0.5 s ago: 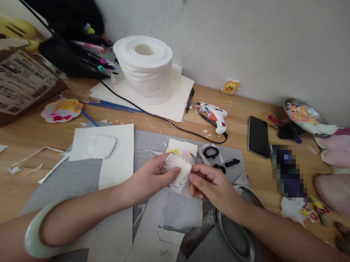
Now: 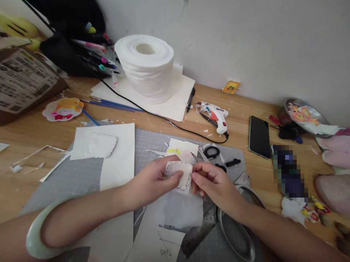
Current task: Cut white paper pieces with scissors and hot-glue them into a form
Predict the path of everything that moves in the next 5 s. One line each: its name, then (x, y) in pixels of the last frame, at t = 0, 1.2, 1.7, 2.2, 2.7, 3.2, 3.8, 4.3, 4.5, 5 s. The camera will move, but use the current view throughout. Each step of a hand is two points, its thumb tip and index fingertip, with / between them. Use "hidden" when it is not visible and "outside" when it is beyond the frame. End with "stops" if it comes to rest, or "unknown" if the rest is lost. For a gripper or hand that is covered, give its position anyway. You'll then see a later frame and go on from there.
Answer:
left hand: (185, 171)/(185, 175) (186, 169)/(184, 173) (186, 171)/(186, 175) (186, 169)/(184, 174) (185, 169)/(183, 174) (184, 180)/(184, 185) (184, 175)/(178, 188) stops

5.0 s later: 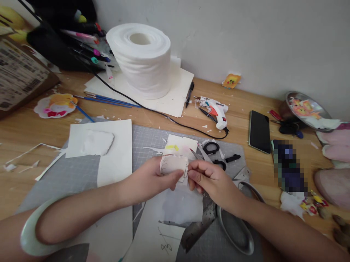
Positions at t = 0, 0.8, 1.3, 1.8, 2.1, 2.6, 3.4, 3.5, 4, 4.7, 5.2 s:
small white paper form with black outline: (175, 167) (173, 165) (174, 166) (173, 164) (173, 164) (173, 164) (171, 163) (171, 163) (170, 163) stops
left hand: (183, 172)/(178, 184) (183, 170)/(174, 185) (182, 173)/(175, 189) (182, 171)/(173, 188) (182, 171)/(173, 189) (181, 171)/(172, 186) (183, 171)/(173, 187) (183, 170)/(173, 186) (183, 169)/(171, 186) stops
right hand: (187, 171)/(186, 178) (186, 173)/(184, 177) (188, 168)/(186, 176) (187, 171)/(183, 175) (186, 174)/(184, 176) (187, 173)/(183, 176) (188, 169)/(183, 168) (191, 167)/(184, 163) (202, 168)/(204, 176) (201, 167)/(190, 168) (198, 171)/(200, 175)

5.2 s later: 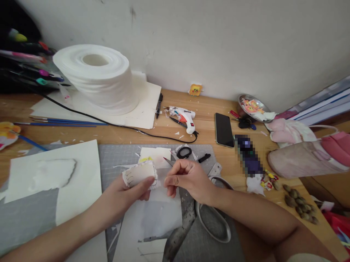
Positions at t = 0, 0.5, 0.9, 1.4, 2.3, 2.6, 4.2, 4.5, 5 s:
small white paper form with black outline: (140, 174) (141, 174) (143, 174) (146, 176) (140, 170) (133, 165) (131, 167) (128, 167) (127, 166)
white hot glue gun: (183, 118) (183, 118) (183, 118) (183, 118) (184, 115) (203, 111) (183, 155) stops
left hand: (155, 177)/(144, 197) (156, 176)/(149, 201) (154, 178)/(144, 202) (156, 181)/(147, 204) (150, 171)/(151, 192) (146, 166)/(143, 192) (138, 176)/(130, 187) (137, 172)/(130, 185) (136, 172)/(129, 185)
right hand: (166, 178)/(170, 181) (159, 182)/(159, 184) (159, 182)/(159, 183) (160, 183)/(160, 185) (184, 117)/(190, 124) (197, 124)/(196, 125) (182, 155)/(183, 151) stops

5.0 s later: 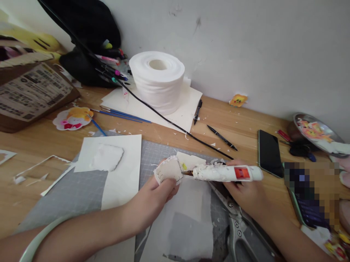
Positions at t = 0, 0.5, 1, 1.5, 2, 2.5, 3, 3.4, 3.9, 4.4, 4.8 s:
small white paper form with black outline: (168, 170) (167, 170) (168, 170) (172, 173) (180, 181) (183, 186) (183, 187) (184, 189) (183, 188) stops
white hot glue gun: (225, 173) (224, 174) (238, 157) (238, 134) (233, 135) stops
left hand: (175, 179)/(169, 192) (176, 178)/(169, 188) (174, 180)/(167, 197) (182, 172)/(171, 203) (189, 184)/(183, 200) (195, 192)/(201, 191) (193, 193)/(198, 197) (192, 197)/(192, 207) (192, 195)/(198, 200) (192, 195)/(192, 203) (192, 194)/(178, 217)
right hand: (223, 174)/(223, 169) (223, 174)/(223, 170) (226, 165)/(225, 162) (239, 145)/(235, 141) (212, 181)/(206, 180) (201, 194)/(197, 196) (200, 196)/(196, 200) (199, 199)/(198, 204) (197, 197)/(195, 203) (197, 197)/(197, 204) (197, 197)/(194, 202)

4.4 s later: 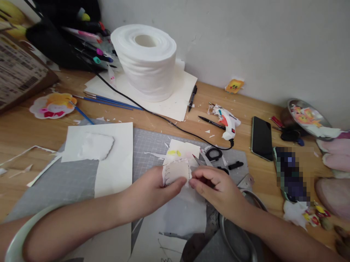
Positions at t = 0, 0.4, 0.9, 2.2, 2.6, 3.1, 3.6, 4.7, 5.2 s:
small white paper form with black outline: (176, 172) (175, 173) (175, 174) (179, 179) (182, 183) (180, 177) (185, 181) (177, 180) (177, 183)
left hand: (186, 179)/(186, 186) (185, 178)/(172, 199) (185, 180)/(175, 200) (187, 181)/(181, 201) (188, 183)/(186, 202) (188, 178)/(188, 192) (188, 181)/(186, 193) (185, 171)/(184, 179) (187, 173)/(184, 173)
right hand: (190, 181)/(191, 187) (190, 180)/(188, 185) (189, 183)/(188, 185) (192, 180)/(192, 186) (198, 173)/(191, 179) (195, 178)/(190, 180) (196, 177)/(196, 183) (203, 168)/(202, 177) (252, 142)/(257, 159)

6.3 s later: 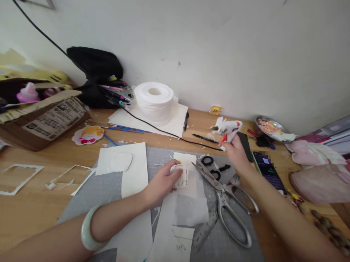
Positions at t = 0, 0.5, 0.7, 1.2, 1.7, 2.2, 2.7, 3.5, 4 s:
white hot glue gun: (228, 128) (217, 155) (216, 159) (215, 161) (215, 163) (216, 167) (217, 170) (216, 167) (219, 156)
right hand: (220, 143)/(221, 139) (211, 159)/(215, 154) (212, 160)/(215, 156) (214, 160)/(215, 157) (214, 160)/(216, 157) (212, 163)/(216, 162) (212, 165)/(215, 161) (213, 163)/(215, 160) (216, 158)/(218, 153)

